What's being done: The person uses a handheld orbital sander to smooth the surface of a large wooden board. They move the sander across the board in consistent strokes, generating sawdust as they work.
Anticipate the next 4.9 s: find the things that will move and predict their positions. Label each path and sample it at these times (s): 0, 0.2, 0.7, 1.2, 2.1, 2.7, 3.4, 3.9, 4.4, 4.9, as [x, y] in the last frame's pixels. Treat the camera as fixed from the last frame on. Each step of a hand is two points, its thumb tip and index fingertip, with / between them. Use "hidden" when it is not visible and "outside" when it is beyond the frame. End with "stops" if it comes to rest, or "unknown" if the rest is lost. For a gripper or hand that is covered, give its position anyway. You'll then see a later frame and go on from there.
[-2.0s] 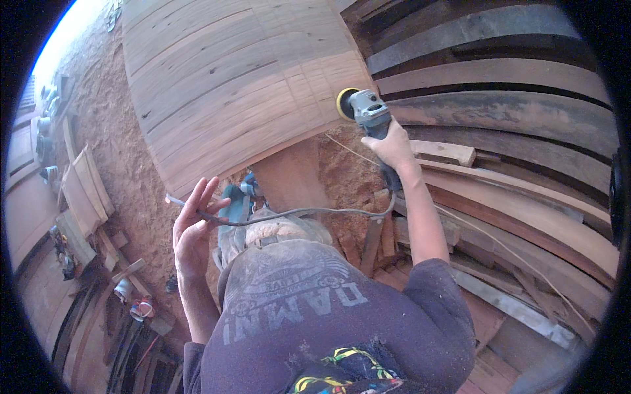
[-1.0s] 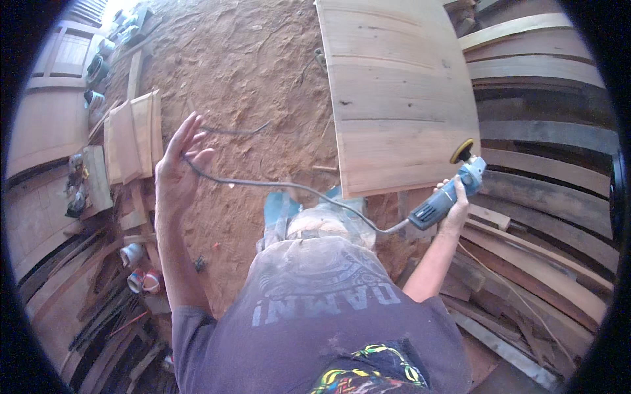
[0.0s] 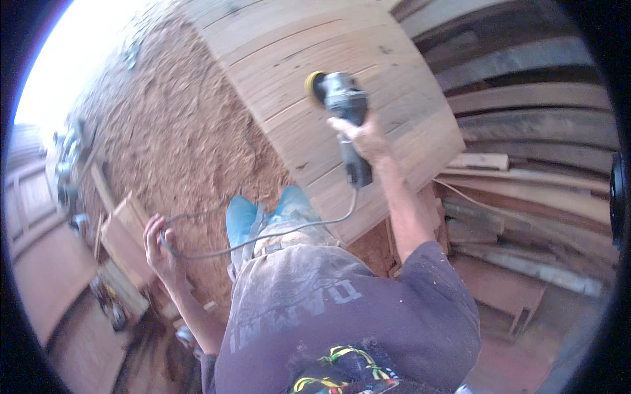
grey-blue sander with yellow disc: [347, 110] [332, 115] [298, 125] [356, 97] [304, 106] [405, 63] [367, 69] [332, 71] [347, 65] [355, 53]
grey power cord: [251, 240] [242, 229] [236, 220] [290, 181] [281, 170] [325, 137] [308, 145] [273, 158] [280, 134] [286, 134]
left hand: [171, 229]/[161, 219] [164, 213]/[157, 203] [186, 192]/[178, 179] [226, 162]/[220, 144] [235, 126]/[228, 118] [256, 137]/[250, 120] [246, 133]/[240, 113] [226, 138]/[221, 122] [223, 124]/[220, 107] [230, 123]/[226, 107]
right hand: [331, 121]/[336, 118] [317, 125]/[324, 118] [294, 143]/[311, 123] [354, 112]/[367, 97] [314, 123]/[321, 105] [398, 73]/[406, 76] [366, 81]/[371, 76] [329, 89]/[341, 80] [346, 79]/[355, 67] [347, 69]/[357, 68]

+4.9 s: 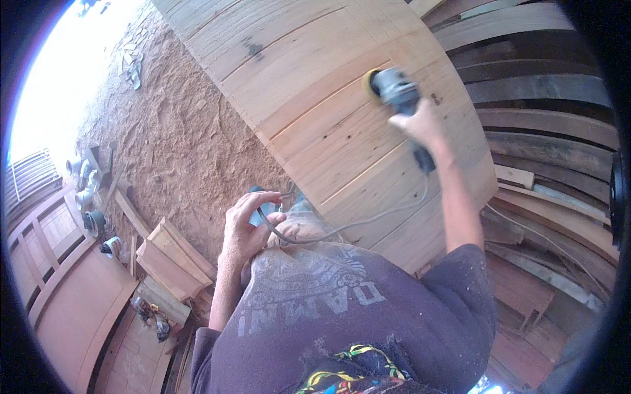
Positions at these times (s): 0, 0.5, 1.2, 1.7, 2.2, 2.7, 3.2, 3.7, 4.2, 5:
grey-blue sander with yellow disc: [401, 99] [388, 96] [361, 116] [455, 87] [341, 165] [448, 107] [333, 118] [414, 75] [297, 125] [428, 47]
grey power cord: [343, 228] [350, 212] [340, 230] [388, 183] [329, 251] [357, 217] [306, 229] [350, 190] [293, 231] [346, 161]
left hand: [285, 217]/[276, 196] [286, 202]/[278, 182] [285, 191]/[280, 179] [300, 190]/[297, 181] [290, 203]/[281, 195] [287, 210]/[281, 196] [253, 199]/[245, 185] [283, 193]/[273, 177] [255, 198]/[246, 184] [274, 184]/[263, 168]
right hand: [394, 122]/[403, 116] [390, 113]/[395, 95] [376, 139]/[375, 123] [454, 103]/[460, 96] [361, 186]/[365, 162] [434, 117]/[440, 116] [342, 138]/[350, 113] [407, 95]/[416, 86] [308, 143]/[315, 120] [415, 61]/[424, 56]

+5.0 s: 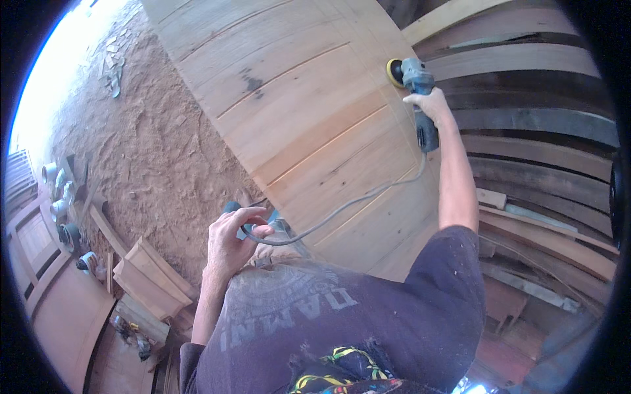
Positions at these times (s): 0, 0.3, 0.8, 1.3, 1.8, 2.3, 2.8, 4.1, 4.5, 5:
grey-blue sander with yellow disc: [419, 86] [287, 148] [402, 89] [380, 89] [335, 112] [414, 63] [257, 125] [240, 117] [328, 74] [418, 51]
grey power cord: [342, 207] [295, 259] [356, 199] [331, 212] [300, 226] [343, 167] [268, 241] [263, 242] [300, 205] [354, 149]
left hand: [273, 228]/[261, 211] [253, 229]/[243, 213] [282, 204]/[272, 189] [262, 207]/[255, 196] [240, 199]/[232, 188] [266, 189]/[256, 178] [233, 203]/[226, 191] [230, 200]/[223, 189] [240, 187]/[233, 174] [264, 180]/[258, 167]
right hand: [405, 99]/[414, 94] [300, 167]/[307, 143] [398, 108]/[404, 101] [372, 111]/[384, 104] [339, 130]/[348, 109] [402, 73]/[409, 73] [276, 142]/[283, 120] [265, 132]/[272, 105] [333, 95]/[339, 73] [406, 63]/[414, 61]

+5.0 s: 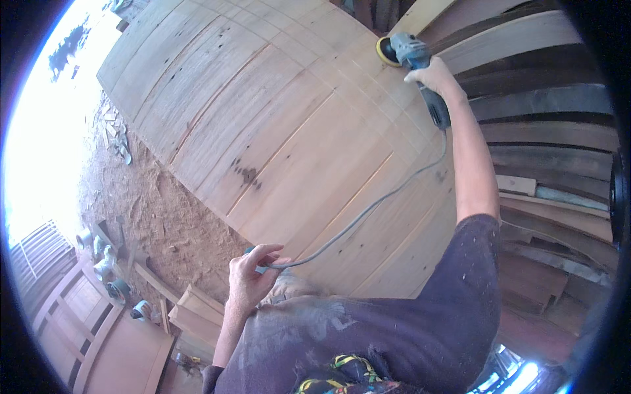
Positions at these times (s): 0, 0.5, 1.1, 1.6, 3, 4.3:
grey-blue sander with yellow disc: [415, 60] [281, 193] [371, 123] [350, 181] [331, 133] [427, 86]
grey power cord: [365, 211] [311, 305] [336, 289] [337, 304] [334, 280] [360, 235]
left hand: [285, 262]/[277, 250] [266, 280]/[259, 267] [281, 295]/[271, 282] [277, 301]/[268, 291] [270, 285]/[260, 273] [284, 284]/[275, 269]
right hand: [405, 80]/[414, 72] [302, 207]/[304, 184] [366, 153]/[373, 140] [357, 203]/[361, 178] [337, 155]/[343, 128] [409, 102]/[416, 92]

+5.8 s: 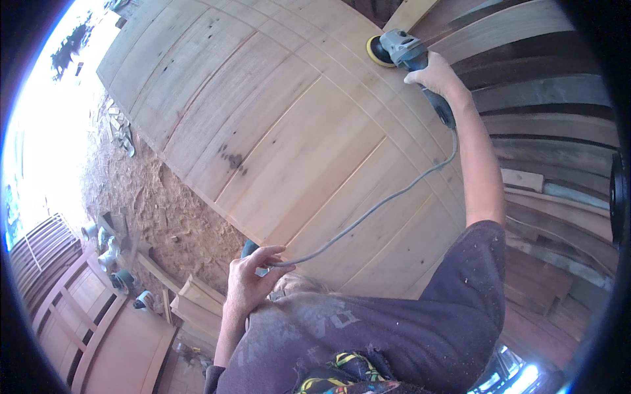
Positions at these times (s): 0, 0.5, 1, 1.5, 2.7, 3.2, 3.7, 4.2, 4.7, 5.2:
grey-blue sander with yellow disc: [413, 58] [377, 107] [305, 179] [399, 93] [304, 207] [388, 130] [450, 84] [311, 227] [365, 175] [438, 100]
grey power cord: [372, 210] [337, 265] [323, 292] [372, 242] [319, 316] [370, 274] [391, 239] [326, 323] [349, 303] [401, 245]
left hand: [288, 268]/[281, 248] [265, 291]/[259, 281] [261, 291]/[257, 282] [290, 278]/[283, 268] [266, 311]/[261, 303] [298, 298]/[290, 289] [311, 294]/[303, 287] [283, 315]/[274, 307] [290, 309]/[282, 302] [318, 295]/[311, 289]
right hand: [408, 77]/[414, 65] [367, 135]/[375, 118] [319, 197]/[323, 171] [401, 114]/[407, 101] [319, 228]/[322, 203] [391, 156]/[399, 136] [440, 99]/[445, 90] [325, 246]/[331, 216] [369, 196]/[377, 167] [434, 120]/[440, 107]

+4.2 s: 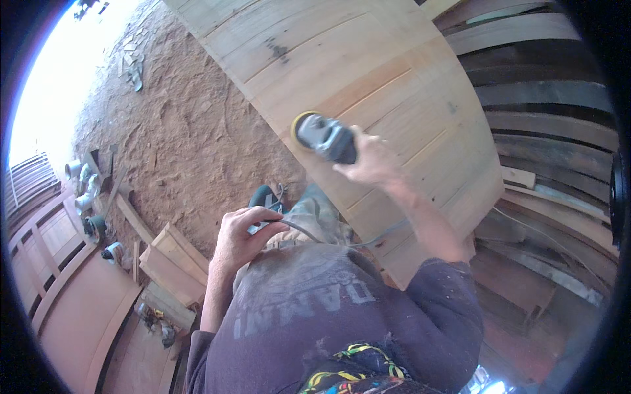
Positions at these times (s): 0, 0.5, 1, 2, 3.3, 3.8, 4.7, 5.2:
grey-blue sander with yellow disc: [332, 141] [391, 105] [455, 69] [348, 150] [468, 76] [339, 173] [469, 88] [436, 125]
grey power cord: [337, 244] [367, 221] [422, 170] [340, 263] [424, 183] [354, 255] [431, 191] [387, 251]
left hand: [286, 228]/[278, 218] [297, 219]/[290, 210] [337, 201]/[329, 192] [285, 253]/[277, 244] [348, 231]/[339, 223] [317, 245]/[306, 236] [362, 231]/[353, 218] [328, 255]/[320, 248]
right hand: [343, 162]/[354, 134] [392, 123]/[401, 102] [450, 82]/[455, 77] [355, 173]/[366, 148] [458, 88]/[462, 80] [356, 192]/[363, 166] [460, 100]/[465, 92] [423, 145]/[429, 134]

